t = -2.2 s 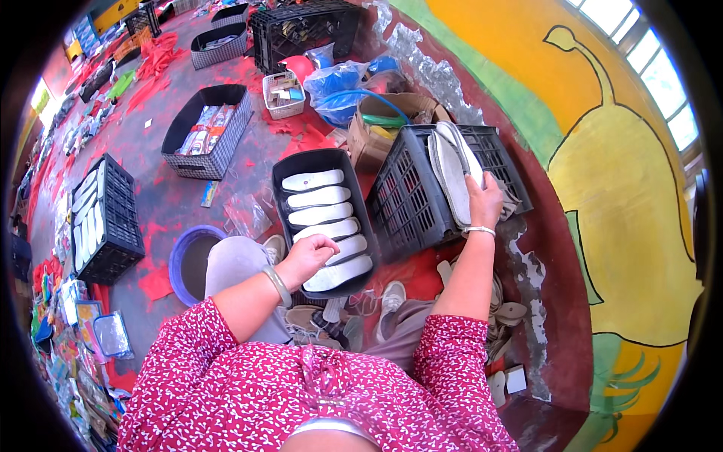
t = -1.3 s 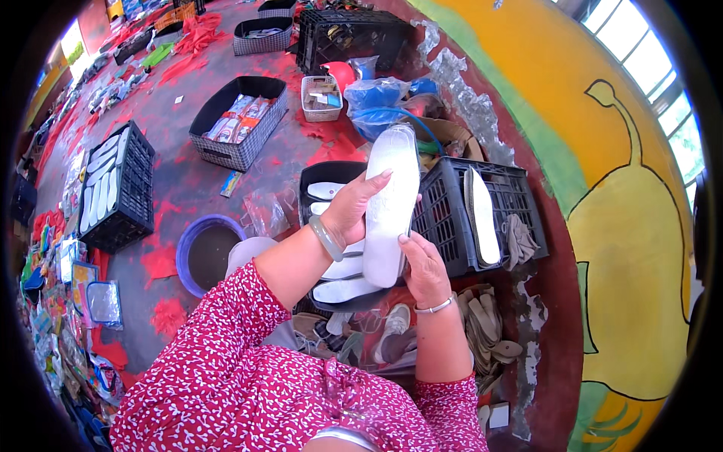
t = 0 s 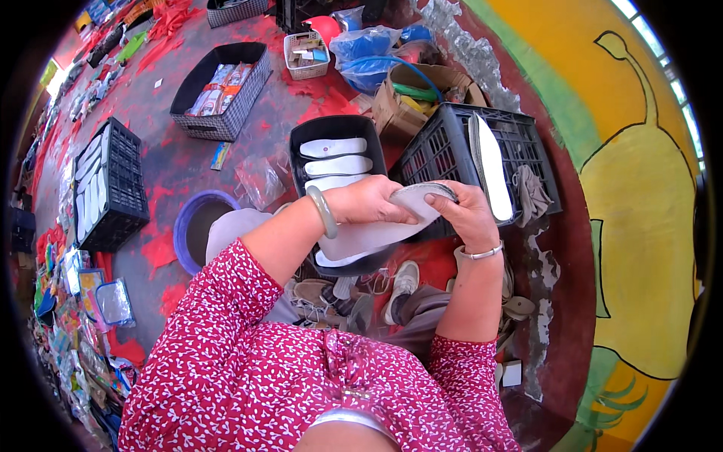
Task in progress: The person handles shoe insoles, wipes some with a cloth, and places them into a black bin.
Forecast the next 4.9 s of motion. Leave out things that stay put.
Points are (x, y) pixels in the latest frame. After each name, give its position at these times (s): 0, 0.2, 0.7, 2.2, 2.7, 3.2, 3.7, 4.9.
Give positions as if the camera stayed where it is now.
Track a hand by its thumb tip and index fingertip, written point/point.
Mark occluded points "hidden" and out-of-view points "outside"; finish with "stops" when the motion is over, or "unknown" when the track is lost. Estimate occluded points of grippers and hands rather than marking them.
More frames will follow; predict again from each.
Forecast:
stack of white insoles: (386, 225) (430, 176) (379, 145) (348, 141) (360, 137) (349, 144) (367, 177) (378, 125)
left hand: (411, 218)/(412, 212) (384, 143)/(380, 141) (382, 128)/(395, 124) (349, 121)/(368, 117) (362, 123)/(380, 101) (315, 85)/(337, 82) (376, 120)/(403, 129) (387, 137)/(389, 112)
right hand: (432, 195)/(427, 189) (489, 175)/(482, 169) (443, 165)/(432, 160) (392, 189)/(365, 174) (402, 186)/(388, 168) (414, 194)/(392, 175) (386, 207)/(360, 173) (384, 186)/(379, 180)

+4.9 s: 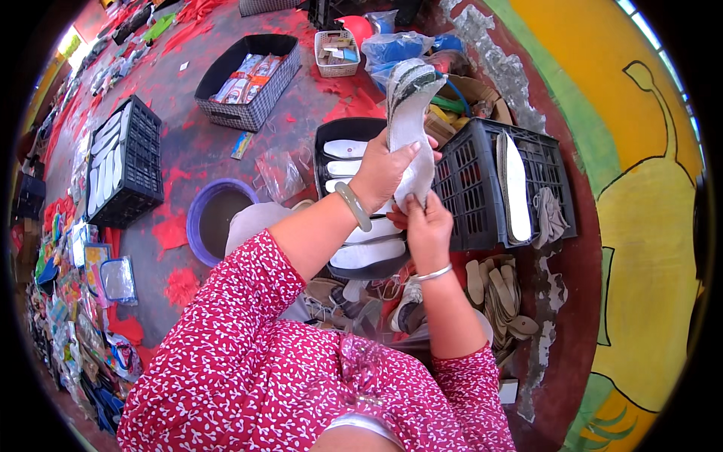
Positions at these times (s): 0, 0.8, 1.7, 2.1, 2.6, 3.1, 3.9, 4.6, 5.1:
stack of white insoles: (410, 133) (394, 140) (423, 156) (424, 168) (436, 203) (437, 190) (414, 156) (367, 122) (416, 148)
grey cloth: (549, 216) (549, 216) (552, 207) (586, 215) (516, 151) (545, 181) (463, 166) (394, 186) (474, 143)
left hand: (419, 146)/(422, 122) (405, 123)/(412, 101) (428, 156)/(436, 140) (425, 159)/(439, 147) (441, 199)/(460, 178) (435, 189)/(458, 167) (419, 147)/(427, 124) (363, 108)/(375, 102) (417, 138)/(422, 114)
right hand: (409, 195)/(405, 188) (419, 193)/(400, 191) (547, 206)/(564, 204) (606, 222)/(605, 211) (495, 152)/(507, 146) (565, 175)/(564, 161) (442, 162)/(446, 148) (386, 203)/(387, 185) (473, 159)/(481, 125)

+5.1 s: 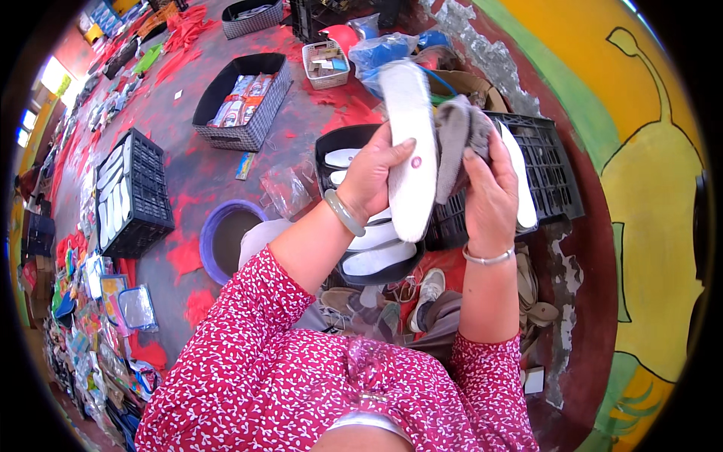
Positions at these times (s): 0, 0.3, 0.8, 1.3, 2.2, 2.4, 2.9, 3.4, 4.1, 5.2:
stack of white insoles: (411, 149) (410, 153) (353, 117) (338, 114) (446, 206) (429, 196) (449, 118) (359, 128) (419, 200) (368, 147)
grey cloth: (461, 138) (428, 143) (387, 160) (399, 180) (510, 159) (489, 169) (482, 173) (400, 199) (476, 149) (394, 189)
left hand: (410, 139)/(413, 115) (414, 145)/(415, 117) (351, 115)/(349, 102) (333, 104)/(333, 95) (444, 213)/(459, 192) (432, 203)/(447, 182) (372, 115)/(403, 105) (345, 104)/(330, 91) (437, 179)/(439, 143) (369, 118)/(358, 94)
right hand: (466, 153)/(471, 118) (430, 165)/(428, 135) (403, 197)/(392, 165) (420, 192)/(420, 169) (512, 158)/(519, 145) (496, 163)/(506, 140) (513, 163)/(520, 156) (412, 188)/(429, 177) (473, 158)/(479, 130) (411, 203)/(391, 179)

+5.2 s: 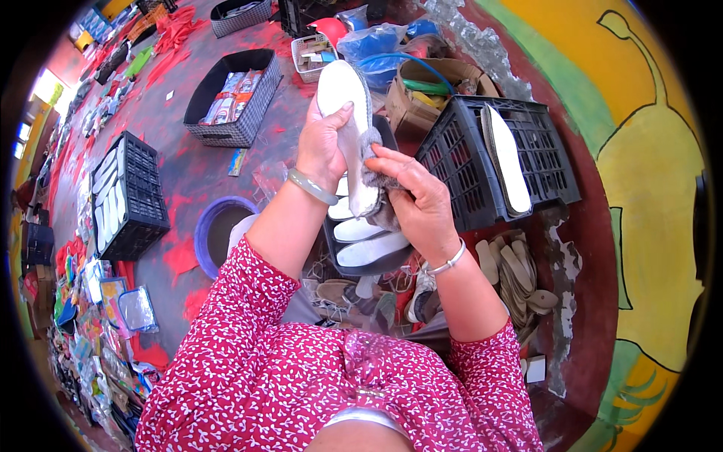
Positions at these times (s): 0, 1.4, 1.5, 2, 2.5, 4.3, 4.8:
stack of white insoles: (352, 136) (405, 172) (410, 190) (404, 209) (415, 181) (422, 161) (417, 162)
grey cloth: (377, 175) (481, 147) (471, 160) (475, 175) (437, 164) (460, 179) (505, 177)
left hand: (352, 106)/(340, 83) (411, 163)/(421, 117) (420, 181)/(434, 139) (417, 201)/(439, 173) (420, 185)/(417, 171) (399, 169)/(414, 159) (406, 165)/(415, 160)
right hand: (396, 189)/(374, 164) (513, 158)/(512, 120) (486, 165)/(489, 121) (473, 156)/(470, 135) (434, 167)/(438, 146) (469, 171)/(466, 148) (503, 168)/(510, 150)

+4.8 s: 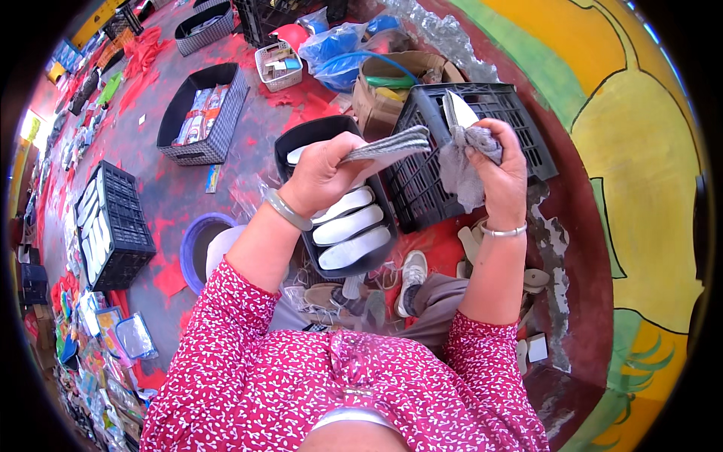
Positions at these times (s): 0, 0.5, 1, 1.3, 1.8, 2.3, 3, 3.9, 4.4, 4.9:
stack of white insoles: (375, 158) (373, 164) (359, 161) (360, 166) (311, 134) (347, 155) (376, 169) (376, 170) (388, 182) (382, 173)
grey cloth: (468, 160) (459, 157) (442, 147) (402, 147) (331, 209) (547, 163) (513, 152) stops
left hand: (365, 163)/(373, 156) (363, 165)/(368, 155) (360, 146)/(361, 120) (364, 143)/(369, 123) (303, 107)/(300, 93) (346, 127)/(349, 115) (378, 169)/(384, 142) (382, 171)/(389, 149) (392, 177)/(404, 158) (381, 145)/(390, 133)
right hand: (466, 151)/(470, 132) (454, 158)/(453, 132) (433, 141)/(438, 118) (401, 150)/(401, 121) (346, 218)/(330, 194) (562, 147)/(570, 141) (417, 145)/(429, 116) (414, 154)/(427, 127) (431, 141)/(442, 129) (422, 130)/(402, 119)

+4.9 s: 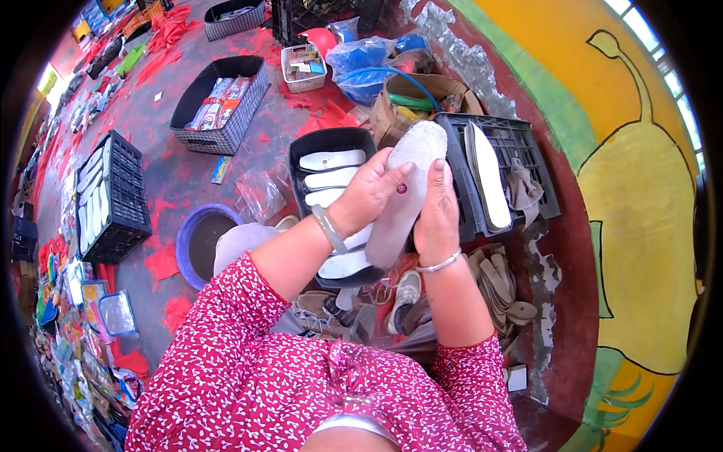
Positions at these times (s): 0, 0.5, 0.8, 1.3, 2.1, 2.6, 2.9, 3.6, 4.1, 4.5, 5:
stack of white insoles: (404, 194) (403, 205) (397, 224) (442, 160) (353, 143) (329, 154) (365, 128) (379, 200) (361, 220) (360, 233) (358, 262)
left hand: (408, 167)/(417, 157) (414, 188)/(419, 176) (413, 215)/(414, 205) (383, 147)/(389, 135) (329, 109)/(340, 89) (297, 101)/(321, 109) (354, 118)/(358, 91) (366, 198)/(378, 186) (360, 222)/(363, 214) (339, 186)/(340, 161) (337, 190)/(338, 187)
right hand: (450, 160)/(430, 145) (434, 174)/(427, 158) (437, 208)/(430, 195) (504, 176)/(496, 166) (411, 180)/(396, 168) (370, 203)/(344, 193) (395, 184)/(382, 175) (392, 206)/(371, 170) (377, 217)/(358, 182) (372, 234)/(364, 213) (354, 265)/(357, 256)

